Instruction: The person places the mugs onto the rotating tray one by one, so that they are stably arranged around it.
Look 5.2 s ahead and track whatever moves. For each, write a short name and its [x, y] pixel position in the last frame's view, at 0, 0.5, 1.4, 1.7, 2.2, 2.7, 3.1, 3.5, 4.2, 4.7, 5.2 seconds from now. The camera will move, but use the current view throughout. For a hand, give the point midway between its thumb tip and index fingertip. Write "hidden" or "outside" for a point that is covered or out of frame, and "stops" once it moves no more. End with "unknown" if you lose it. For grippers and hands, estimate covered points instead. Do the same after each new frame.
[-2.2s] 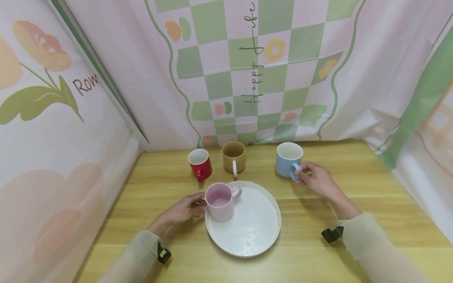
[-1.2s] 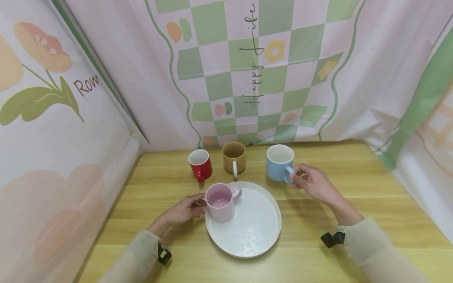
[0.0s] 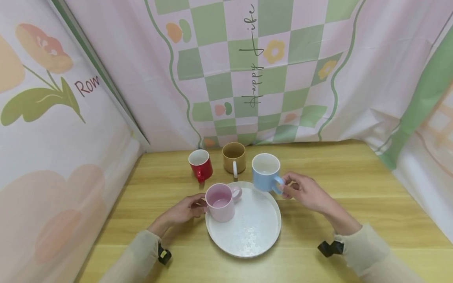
light blue mug: [266, 172] [262, 179] [255, 190] [254, 191] [252, 191] [249, 191] stops
right hand: [289, 188] [287, 193] [282, 203] [281, 205] [278, 205] [275, 205] [274, 205] [272, 204] [271, 201] [273, 197] [273, 194]

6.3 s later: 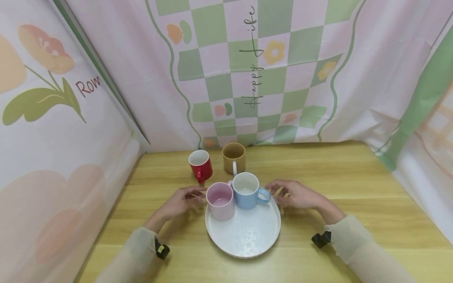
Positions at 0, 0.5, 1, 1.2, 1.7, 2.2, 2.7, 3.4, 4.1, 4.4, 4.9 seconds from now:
left hand: [214, 195] [207, 186] [205, 179] [205, 177] [207, 175] [207, 173] [209, 172] [210, 172] [210, 173] [209, 174] [205, 177]
right hand: [280, 195] [279, 196] [278, 196] [279, 197] [281, 200] [281, 203] stops

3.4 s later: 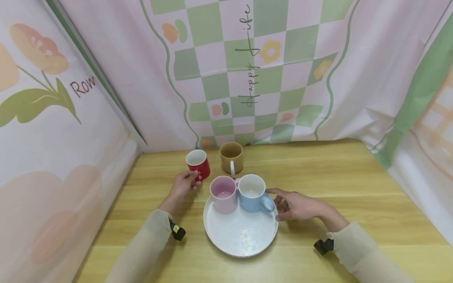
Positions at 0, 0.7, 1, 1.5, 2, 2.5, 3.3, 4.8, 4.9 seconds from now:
red mug: [198, 165] [198, 165] [197, 166] [194, 170] [192, 170] [191, 171] [191, 173] [211, 181] [215, 183]
left hand: [208, 172] [207, 173] [206, 174] [203, 176] [201, 179] [198, 182] [197, 188] [214, 202] [217, 204]

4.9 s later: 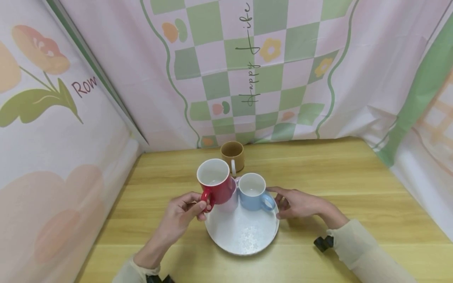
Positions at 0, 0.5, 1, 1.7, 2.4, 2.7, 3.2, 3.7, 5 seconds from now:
red mug: [215, 182] [229, 190] [239, 198] [250, 209] [260, 217] [261, 218] stops
left hand: [217, 203] [229, 215] [238, 225] [246, 234] [255, 241] [257, 240] [259, 241] [259, 241] [252, 226]

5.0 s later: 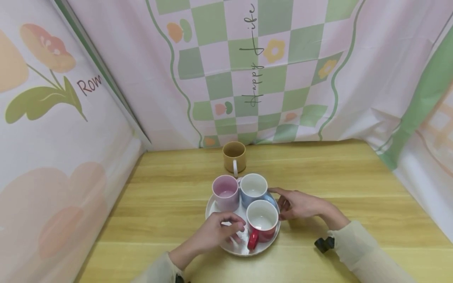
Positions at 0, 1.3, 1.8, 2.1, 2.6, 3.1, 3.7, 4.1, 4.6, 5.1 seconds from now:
left hand: [253, 226] [219, 185] [215, 173] [217, 168] [223, 165] [231, 167] [238, 166] [241, 167] [242, 167] [238, 168]

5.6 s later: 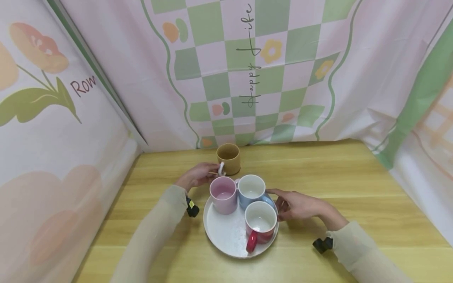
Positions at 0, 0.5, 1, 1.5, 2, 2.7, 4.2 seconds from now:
mustard mug with white handle: [229, 159] [229, 159] [228, 159] [227, 159] [220, 156] [211, 157] [201, 163]
left hand: [231, 168] [234, 167] [234, 166] [231, 165] [225, 164] [215, 166] [204, 177]

